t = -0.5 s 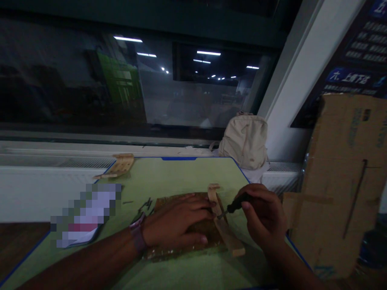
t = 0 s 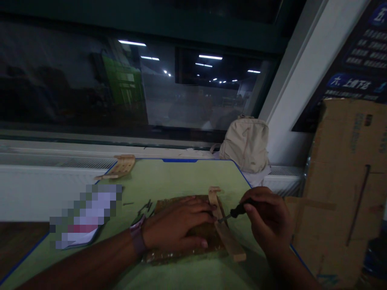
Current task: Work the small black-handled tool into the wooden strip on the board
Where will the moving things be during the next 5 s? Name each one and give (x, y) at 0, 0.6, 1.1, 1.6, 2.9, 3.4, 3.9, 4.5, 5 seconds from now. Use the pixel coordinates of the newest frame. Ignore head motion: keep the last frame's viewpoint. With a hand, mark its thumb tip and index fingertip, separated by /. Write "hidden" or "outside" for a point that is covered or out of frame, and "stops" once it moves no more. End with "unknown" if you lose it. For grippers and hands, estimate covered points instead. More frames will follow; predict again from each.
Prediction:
right hand: (245, 203)/(250, 202) (241, 206)/(248, 200) (243, 205)/(248, 199) (242, 203)/(245, 198) (248, 208)/(246, 198) (245, 211)/(245, 204) (240, 203)/(248, 198) (245, 215)/(242, 205) (240, 214)/(242, 205)

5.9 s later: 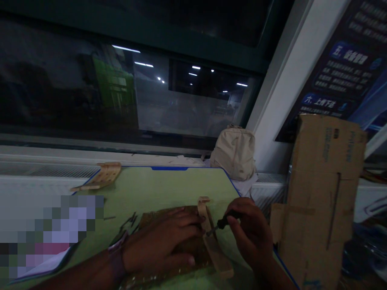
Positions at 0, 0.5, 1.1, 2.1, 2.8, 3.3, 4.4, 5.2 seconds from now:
right hand: (230, 215)/(231, 211) (228, 215)/(229, 209) (231, 230)/(226, 212) (228, 223)/(227, 216) (229, 221)/(230, 215) (229, 216)/(235, 210) (230, 216)/(226, 203) (226, 216)/(233, 209)

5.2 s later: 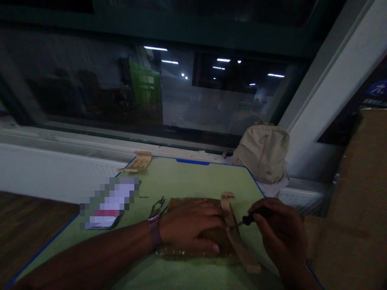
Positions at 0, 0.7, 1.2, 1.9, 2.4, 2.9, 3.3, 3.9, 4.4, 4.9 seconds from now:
left hand: (228, 260)/(231, 232) (230, 261)/(232, 236) (230, 262)/(231, 236) (232, 264)/(236, 236) (221, 260)/(237, 232) (227, 265)/(237, 234) (228, 266)/(237, 234) (223, 258)/(236, 233) (223, 256)/(234, 234) (221, 257)/(233, 240)
right hand: (254, 215)/(264, 209) (265, 213)/(260, 206) (257, 212)/(260, 214) (258, 216)/(250, 203) (260, 212)/(263, 206) (257, 218)/(259, 209) (257, 214)/(259, 207) (256, 212)/(257, 201) (252, 210)/(256, 198) (255, 213)/(261, 207)

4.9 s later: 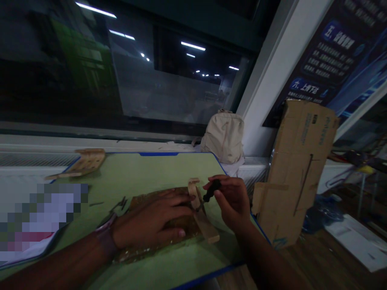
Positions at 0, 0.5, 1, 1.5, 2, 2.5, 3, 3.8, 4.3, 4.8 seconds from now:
right hand: (215, 191)/(219, 184) (215, 194)/(218, 186) (210, 195)/(215, 183) (215, 193)/(217, 185) (216, 193)/(217, 187) (219, 190)/(215, 184) (215, 195)/(211, 179) (221, 193)/(220, 187) stops

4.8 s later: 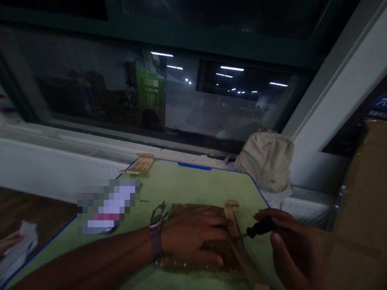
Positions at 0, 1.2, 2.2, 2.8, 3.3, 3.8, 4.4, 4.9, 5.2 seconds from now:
left hand: (231, 274)/(233, 247) (231, 273)/(235, 244) (230, 272)/(234, 247) (231, 272)/(234, 246) (230, 270)/(237, 248) (228, 272)/(239, 248) (226, 268)/(238, 249) stops
right hand: (271, 230)/(271, 223) (272, 240)/(266, 225) (271, 236)/(270, 229) (269, 235)/(267, 227) (269, 230)/(266, 222) (267, 229)/(270, 223) (259, 224)/(268, 215) (266, 234)/(265, 222) (265, 224)/(276, 223)

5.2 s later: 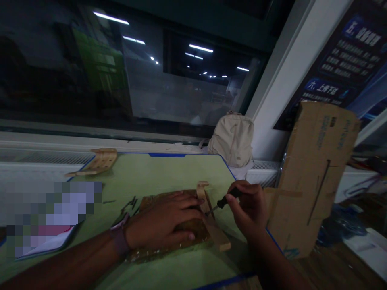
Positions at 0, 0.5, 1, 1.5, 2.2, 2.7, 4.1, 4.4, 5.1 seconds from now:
right hand: (230, 195)/(237, 192) (229, 199)/(236, 195) (230, 198)/(234, 194) (229, 193)/(230, 186) (225, 196)/(232, 188) (221, 198)/(229, 188) (228, 204)/(227, 193) (228, 198)/(230, 191) (219, 199)/(228, 184)

